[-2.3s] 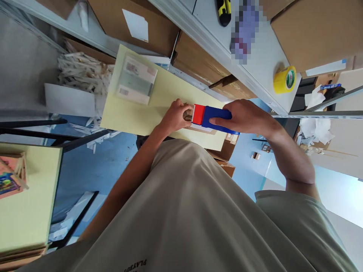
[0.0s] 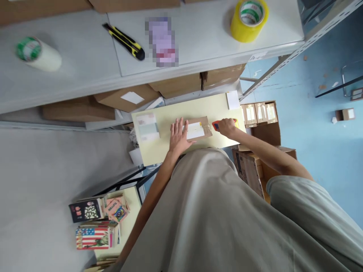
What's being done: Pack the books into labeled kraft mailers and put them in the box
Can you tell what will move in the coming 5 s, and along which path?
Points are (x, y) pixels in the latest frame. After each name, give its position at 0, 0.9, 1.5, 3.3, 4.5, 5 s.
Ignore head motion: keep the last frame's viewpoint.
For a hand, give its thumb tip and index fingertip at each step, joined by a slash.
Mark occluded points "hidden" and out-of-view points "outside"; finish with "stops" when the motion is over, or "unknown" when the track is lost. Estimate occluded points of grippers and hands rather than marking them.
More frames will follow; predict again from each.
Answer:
small kraft mailer box: (194, 129) (193, 131) (191, 129) (185, 125) (187, 127) (187, 127)
plastic-wrapped pale book: (147, 127) (147, 127) (147, 127) (147, 127) (147, 127) (156, 126)
left hand: (197, 142)/(187, 120) (208, 95)/(200, 61) (182, 132)/(177, 134) unknown

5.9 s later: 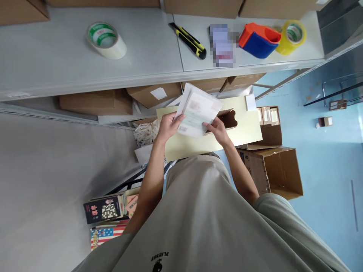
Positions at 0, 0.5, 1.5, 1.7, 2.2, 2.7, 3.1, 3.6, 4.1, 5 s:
small kraft mailer box: (225, 120) (225, 120) (225, 120) (218, 121) (217, 123) (214, 123) stops
blue and orange tape dispenser: (259, 41) (259, 41) (259, 41) (259, 41) (259, 41) (259, 41) (259, 41) (259, 41) (259, 41) (252, 38)
plastic-wrapped pale book: (198, 112) (226, 109) (216, 126) (213, 121) stops
left hand: (185, 115)/(183, 120) (218, 110)/(218, 109) (212, 129)/(213, 127) (207, 129)/(206, 124) (209, 133)/(206, 128) (203, 130)/(196, 118) (200, 127)/(200, 120) (200, 127)/(201, 126) (199, 126)/(199, 125) (242, 64)/(246, 56)
right hand: (206, 121)/(204, 115) (238, 108)/(237, 89) (223, 121)/(220, 124) (233, 117)/(226, 115) (226, 123)/(223, 121) (228, 122)/(230, 107) (228, 124)/(226, 113) (226, 121)/(224, 122) (225, 120)/(226, 122) (251, 43)/(255, 32)

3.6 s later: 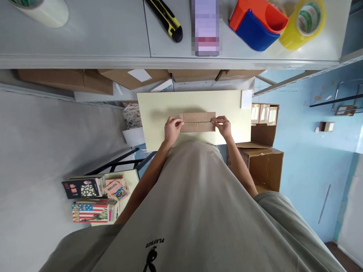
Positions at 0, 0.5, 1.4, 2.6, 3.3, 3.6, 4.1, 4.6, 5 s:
blue and orange tape dispenser: (259, 24) (259, 24) (253, 21) (188, 135) (185, 142) (200, 133) (194, 123) (195, 122) (192, 125)
left hand: (182, 122)/(183, 122) (182, 122)/(183, 120) (228, 60)/(235, 50) (174, 130)/(178, 131) (180, 130)/(177, 133) (172, 120)/(170, 124) (180, 116)/(177, 120) (186, 120)/(183, 114) (196, 130)/(192, 114)
right hand: (211, 120)/(211, 120) (210, 120)/(212, 121) (247, 30)/(258, 12) (184, 145)/(190, 135) (179, 150)/(195, 144) (192, 140)/(213, 136) (184, 128)/(204, 122) (186, 127)/(204, 123) (184, 131)/(201, 124)

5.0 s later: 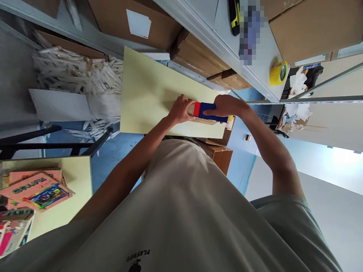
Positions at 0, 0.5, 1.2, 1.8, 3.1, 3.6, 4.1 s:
small kraft mailer box: (195, 112) (196, 113) (196, 112) (201, 113) (196, 111) (191, 106) (186, 99)
blue and orange tape dispenser: (210, 112) (211, 114) (211, 115) (217, 117) (215, 112) (222, 111) (204, 121)
left hand: (196, 119)/(194, 103) (189, 115)/(190, 107) (186, 115)/(188, 104) (203, 121)/(190, 102) (195, 114)/(185, 100) (185, 106)/(176, 101) (177, 119)/(167, 112)
right hand: (201, 115)/(215, 113) (201, 116)/(215, 114) (207, 117)/(213, 114) (215, 119)/(217, 118) (217, 112)/(212, 116) (219, 110)/(213, 114) (205, 125)/(199, 122)

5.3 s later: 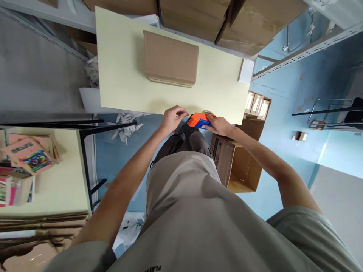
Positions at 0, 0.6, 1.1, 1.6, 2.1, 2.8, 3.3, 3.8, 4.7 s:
blue and orange tape dispenser: (201, 120) (212, 107) (213, 97) (213, 93) (214, 94) (204, 98) (208, 103) (210, 70) (175, 94)
left hand: (186, 113)/(186, 114) (183, 91)/(180, 92) (182, 85)/(173, 80) (180, 81)/(173, 81) (180, 78)/(182, 87) (173, 76)/(171, 79) (180, 77)/(177, 78) (185, 78)/(179, 79) (191, 69)/(179, 45)
right hand: (201, 125)/(206, 117) (212, 112)/(218, 104) (211, 101)/(219, 94) (211, 98)/(219, 92) (210, 98)/(217, 93) (202, 104)/(204, 98) (208, 110)/(210, 105) (212, 76)/(211, 71) (179, 99)/(174, 100)

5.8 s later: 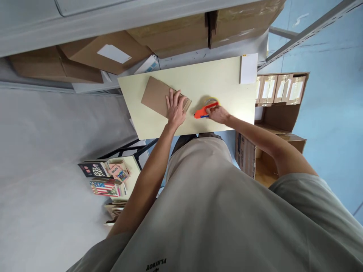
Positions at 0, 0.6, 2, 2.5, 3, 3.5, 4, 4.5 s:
small kraft mailer box: (166, 98) (165, 98) (156, 100) (157, 97) (173, 93) (191, 99) (192, 102) (194, 103)
blue and orange tape dispenser: (206, 110) (205, 82) outside stops
left hand: (191, 108)/(188, 94) (187, 111)/(188, 99) outside (137, 76)/(135, 73) (157, 77)/(154, 82) (178, 104)/(174, 99) (180, 108)/(180, 106) (179, 107)/(179, 102)
right hand: (206, 115)/(206, 108) (200, 86)/(204, 88) outside (170, 56)/(182, 72) (204, 96)/(197, 99) (219, 87)/(211, 99) (208, 98)/(212, 98) (207, 104)/(210, 105)

